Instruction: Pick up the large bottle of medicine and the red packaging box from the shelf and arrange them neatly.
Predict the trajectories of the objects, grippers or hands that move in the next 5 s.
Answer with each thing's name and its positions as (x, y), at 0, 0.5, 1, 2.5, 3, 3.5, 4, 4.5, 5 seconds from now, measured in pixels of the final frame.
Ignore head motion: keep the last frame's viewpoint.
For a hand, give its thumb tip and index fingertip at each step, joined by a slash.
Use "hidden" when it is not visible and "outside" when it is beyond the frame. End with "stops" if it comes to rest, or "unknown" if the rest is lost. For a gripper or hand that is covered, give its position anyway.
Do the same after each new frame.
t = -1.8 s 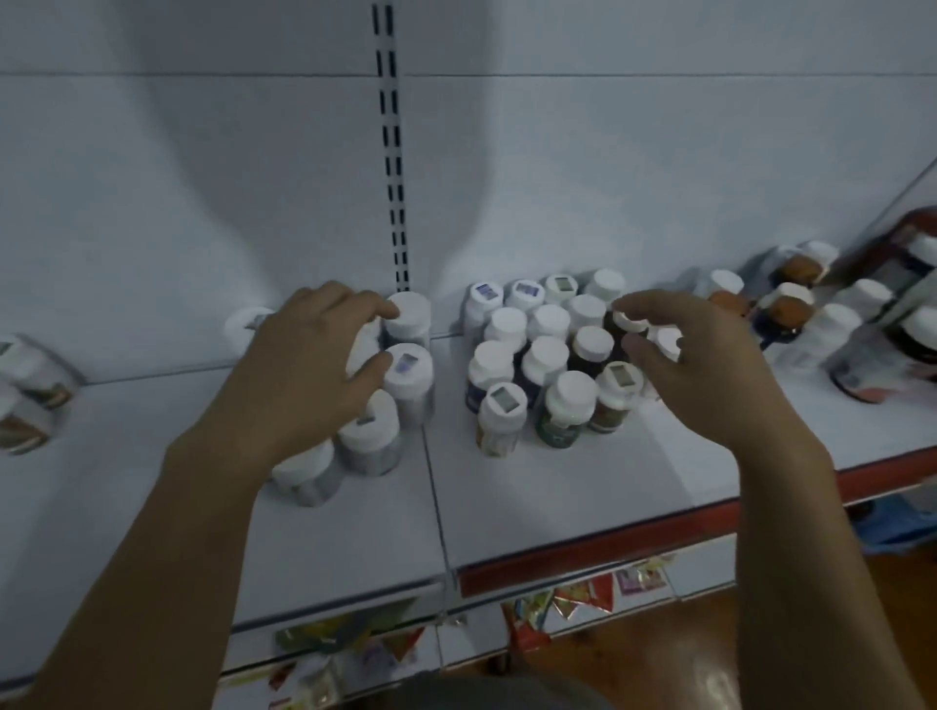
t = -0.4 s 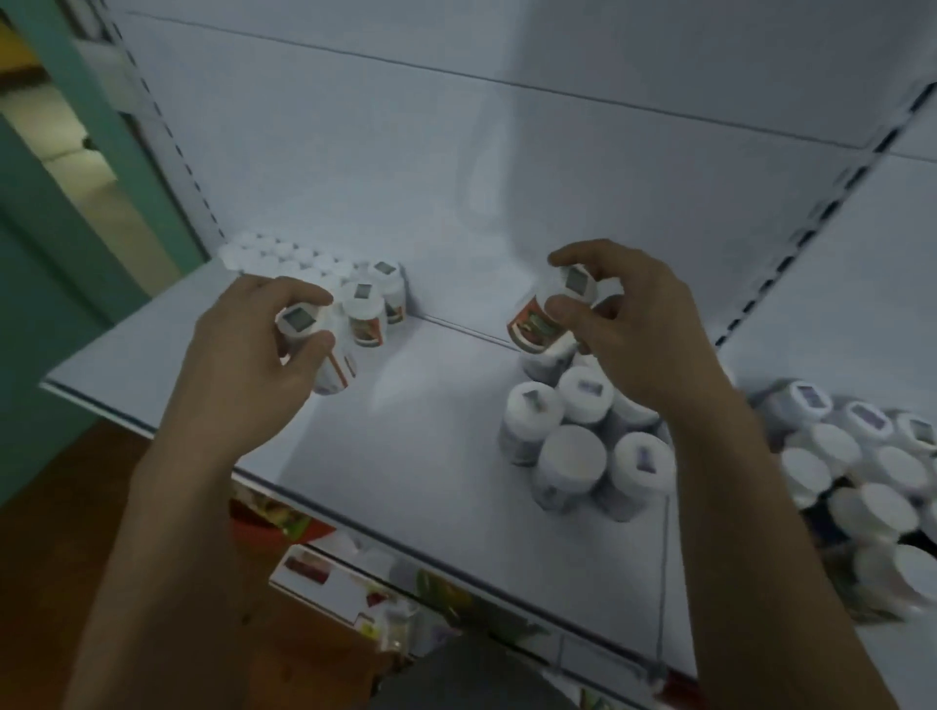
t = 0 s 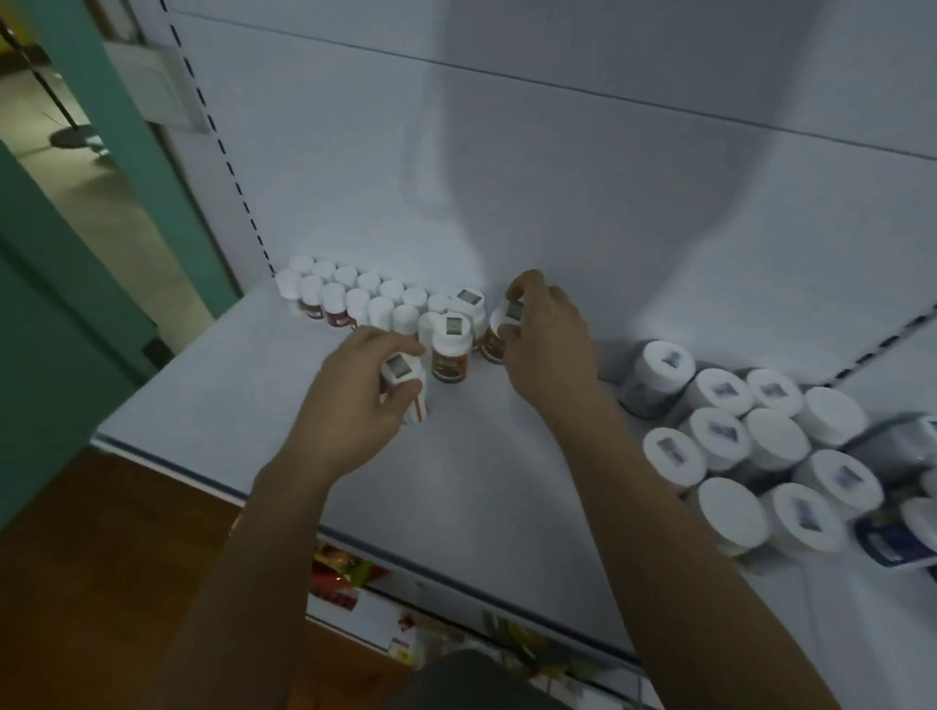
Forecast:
white bottle with orange label: (406, 384) (460, 384) (502, 376) (486, 363) stops
left hand: (415, 384)/(422, 351) (436, 427)/(447, 367) (395, 390)/(408, 377) (391, 386)/(403, 369) (599, 312)/(568, 257) outside outside outside outside
right hand: (512, 327)/(515, 299) (448, 390)/(463, 351) (496, 359)/(511, 343) (506, 360)/(518, 324) (912, 450)/(935, 414) outside outside outside outside

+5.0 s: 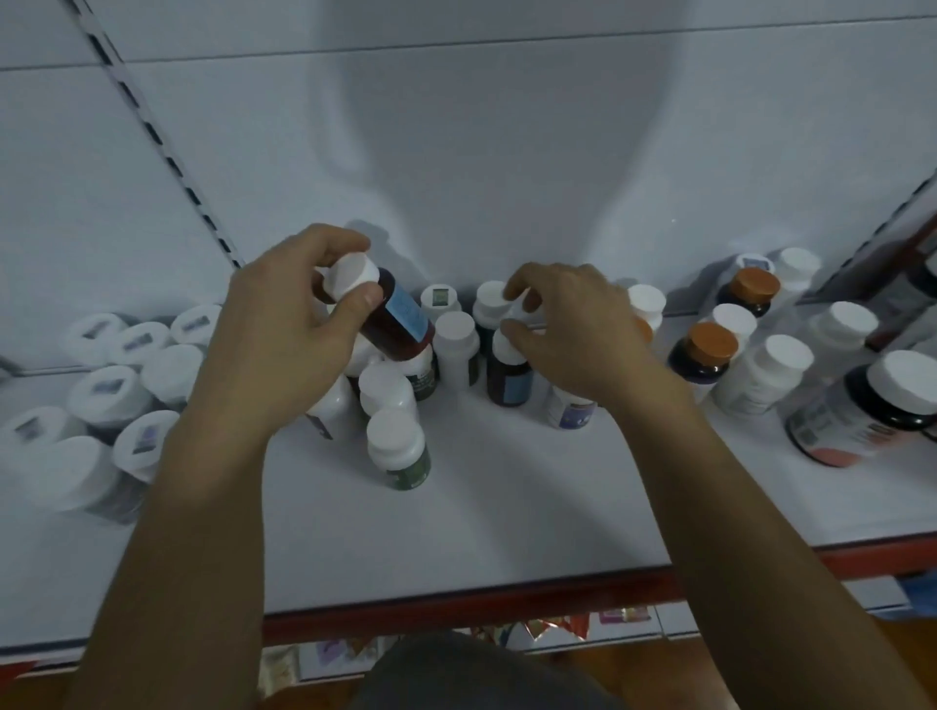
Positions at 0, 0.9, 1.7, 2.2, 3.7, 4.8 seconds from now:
dark bottle with light blue label: (381, 307) (451, 382) hidden hidden hidden hidden
dark bottle with light blue label: (509, 366) (541, 383) (541, 383) (541, 383) hidden hidden
slim white bottle: (457, 348) (509, 339) (517, 340) (522, 340) hidden hidden
white bottle with purple label: (644, 307) (644, 307) (644, 307) (653, 281) outside outside
white bottle with purple label: (764, 375) (764, 375) (764, 375) (817, 315) outside outside
left hand: (369, 284)/(368, 241) (456, 378)/(475, 350) (658, 297)/(677, 267) (649, 232)/(658, 234) outside outside
right hand: (505, 314)/(509, 291) (507, 331)/(507, 289) (783, 369)/(780, 335) (840, 273)/(864, 294) outside outside

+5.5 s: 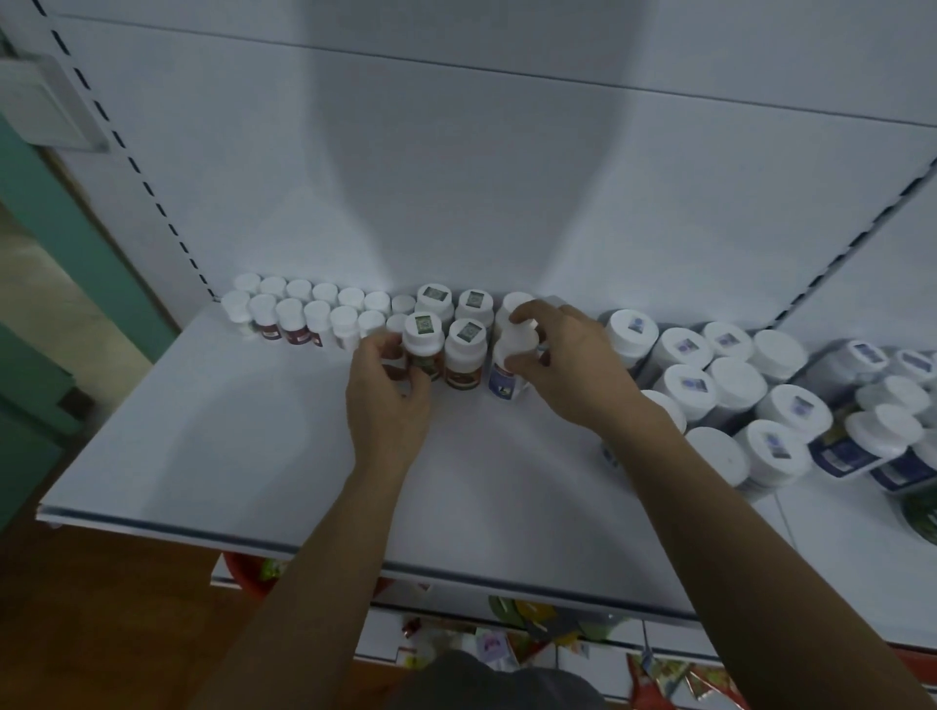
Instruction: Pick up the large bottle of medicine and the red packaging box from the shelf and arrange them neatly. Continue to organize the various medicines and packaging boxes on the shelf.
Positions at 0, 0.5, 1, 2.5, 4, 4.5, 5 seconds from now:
white bottle with blue and yellow label: (864, 441) (864, 441) (864, 441) (864, 441) (806, 359) (551, 335) (513, 351)
white bottle with blue and yellow label: (908, 461) (908, 461) (908, 461) (908, 461) (900, 367) (644, 290) (555, 336)
left hand: (415, 366)/(404, 341) (425, 364)/(408, 350) (431, 373)/(408, 347) (733, 355)/(720, 334) (870, 243)/(746, 315) (541, 223)/(499, 295) (512, 293)/(485, 320)
right hand: (511, 361)/(512, 320) (510, 357)/(516, 318) (527, 361)/(509, 321) outside outside (674, 286)/(659, 251) (572, 337)/(551, 301)

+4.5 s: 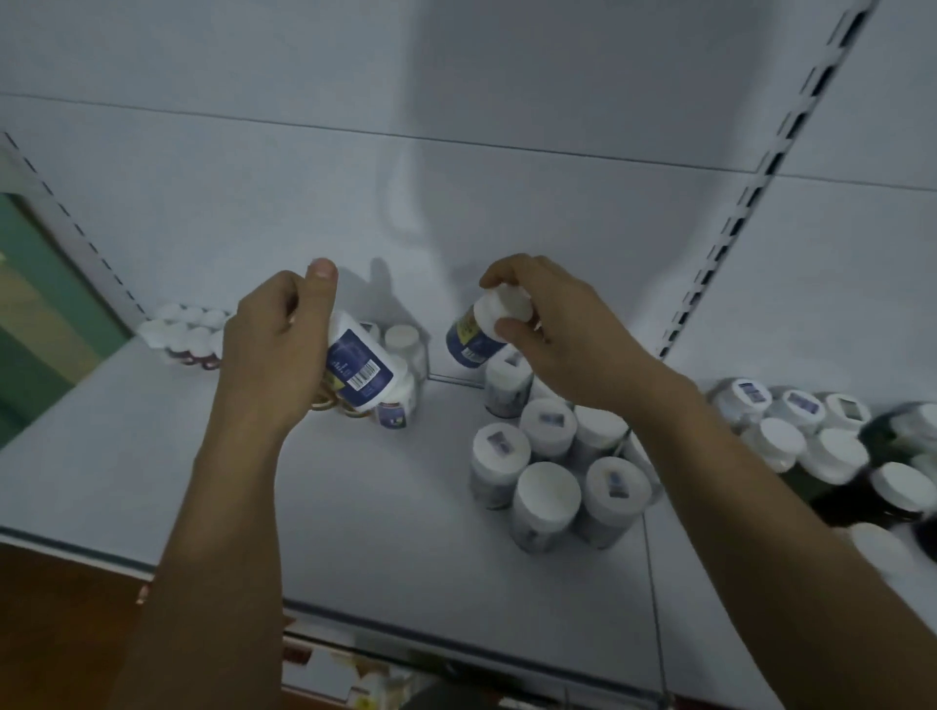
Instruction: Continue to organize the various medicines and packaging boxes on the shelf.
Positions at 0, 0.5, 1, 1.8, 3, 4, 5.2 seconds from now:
white bottle with blue and yellow label: (359, 366) (338, 380) (386, 370) (427, 397) stops
white bottle with blue and yellow label: (486, 325) (438, 368) hidden hidden (442, 349) stops
wide white jar with lid sticker: (498, 464) (498, 464) (498, 464) (498, 464) (499, 463) (866, 416) hidden
wide white jar with lid sticker: (508, 379) hidden hidden hidden (503, 370) outside outside
left hand: (322, 262)/(311, 327) (336, 325)/(319, 350) (377, 318)/(374, 340) (384, 433)/(387, 435) (520, 471)/(499, 443) (924, 426)/(914, 370) outside
right hand: (505, 321)/(485, 288) (448, 369)/(430, 333) (379, 401)/(383, 318) (441, 398)/(428, 355) (514, 371)/(525, 356) outside outside

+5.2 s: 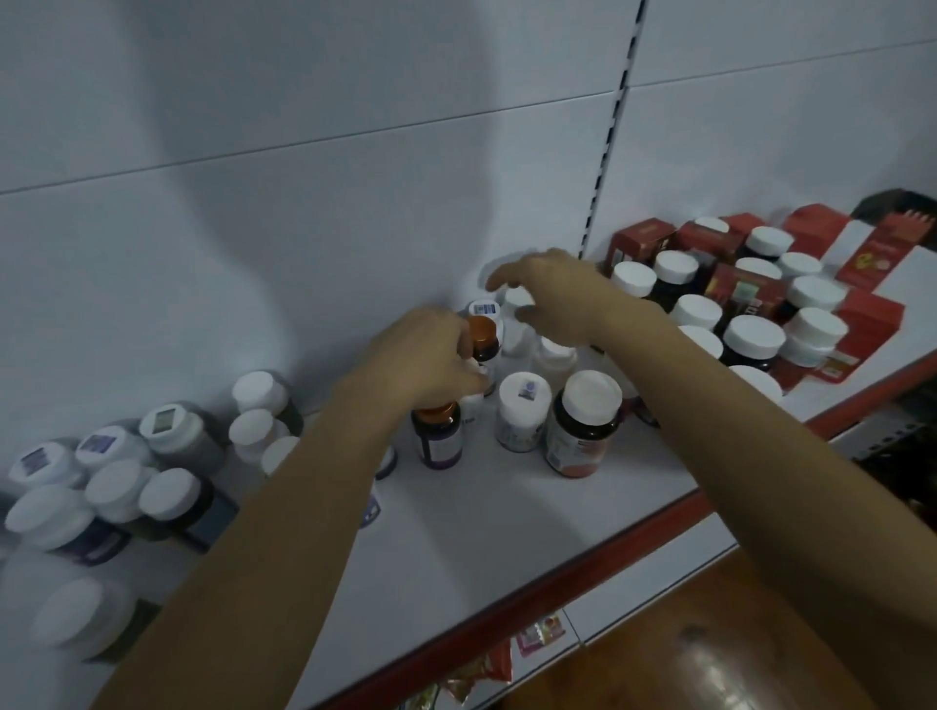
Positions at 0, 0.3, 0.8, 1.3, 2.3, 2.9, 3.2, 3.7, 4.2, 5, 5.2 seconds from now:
white bottle with purple label and barcode: (473, 392) (466, 384) (254, 319) outside outside outside outside outside stops
white bottle with blue stripe and lid sticker: (485, 312) (456, 286) (387, 225) outside outside outside stops
wide white jar with lid sticker: outside outside outside outside outside outside outside outside outside outside (176, 451)
wide white jar with lid sticker: outside outside outside outside hidden hidden hidden hidden outside (257, 355) (440, 341)
left hand: (482, 374)/(465, 358) (467, 377)/(467, 348) (205, 265)/(205, 266) outside outside outside outside outside outside outside (176, 455)/(157, 382)
right hand: (519, 309)/(490, 283) (501, 315)/(460, 306) (422, 204)/(386, 175) outside outside outside outside outside outside (220, 372)/(221, 275) (415, 352)/(433, 272)

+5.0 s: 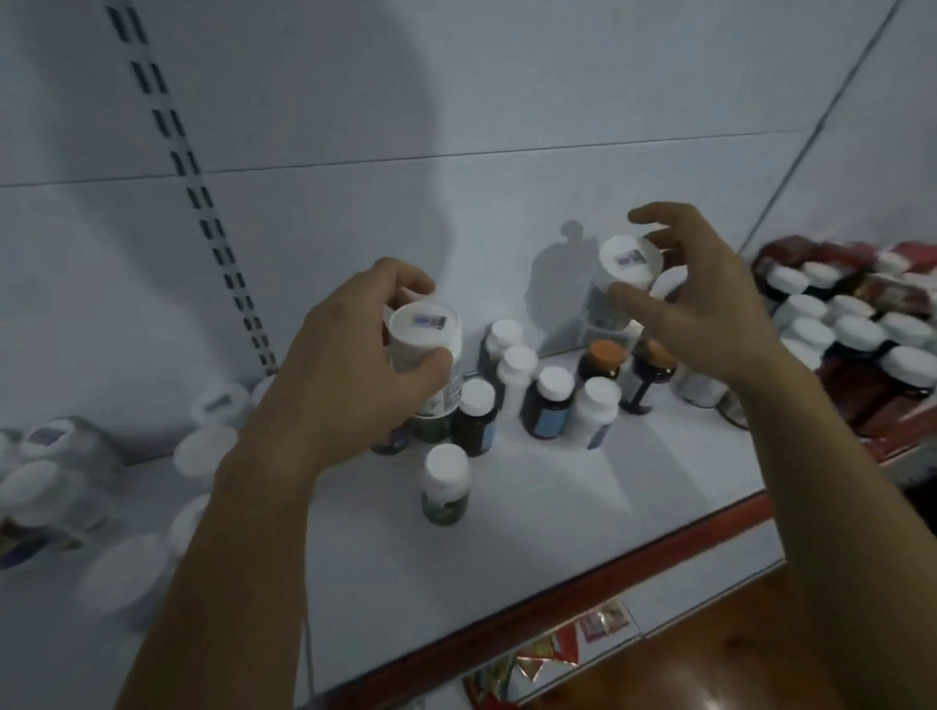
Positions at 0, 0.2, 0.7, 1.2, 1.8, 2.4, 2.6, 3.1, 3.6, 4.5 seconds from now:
wide white jar with lid sticker: (426, 356) (570, 343) (705, 378) (646, 399) (647, 399) (647, 399) (647, 399) (647, 399) hidden hidden
wide white jar with lid sticker: (621, 284) (735, 292) (759, 377) (726, 392) (723, 393) (723, 393) (723, 393) (723, 393) hidden hidden
white bottle with blue picture label: hidden hidden (751, 302) (751, 302) (700, 304) (713, 274) (740, 221) (517, 255) (57, 395) (117, 449)
white bottle with purple and red label: hidden hidden (794, 320) (794, 320) (767, 308) (747, 300) (793, 251) (422, 294) outside outside
left hand: (447, 355)/(435, 296) (596, 340)/(588, 288) (739, 382)/(733, 345) (641, 402)/(664, 373) (673, 372)/(672, 356) (684, 348)/(688, 334) (706, 322)/(710, 270) (447, 299)/(398, 250) outside (51, 622)/outside
right hand: (613, 290)/(633, 222) (725, 295)/(750, 238) (759, 378)/(771, 330) (736, 395)/(744, 365) (711, 344)/(705, 278) (739, 257)/(744, 244) (776, 207)/(767, 180) (529, 245)/(499, 209) (53, 378)/outside (125, 441)/(84, 406)

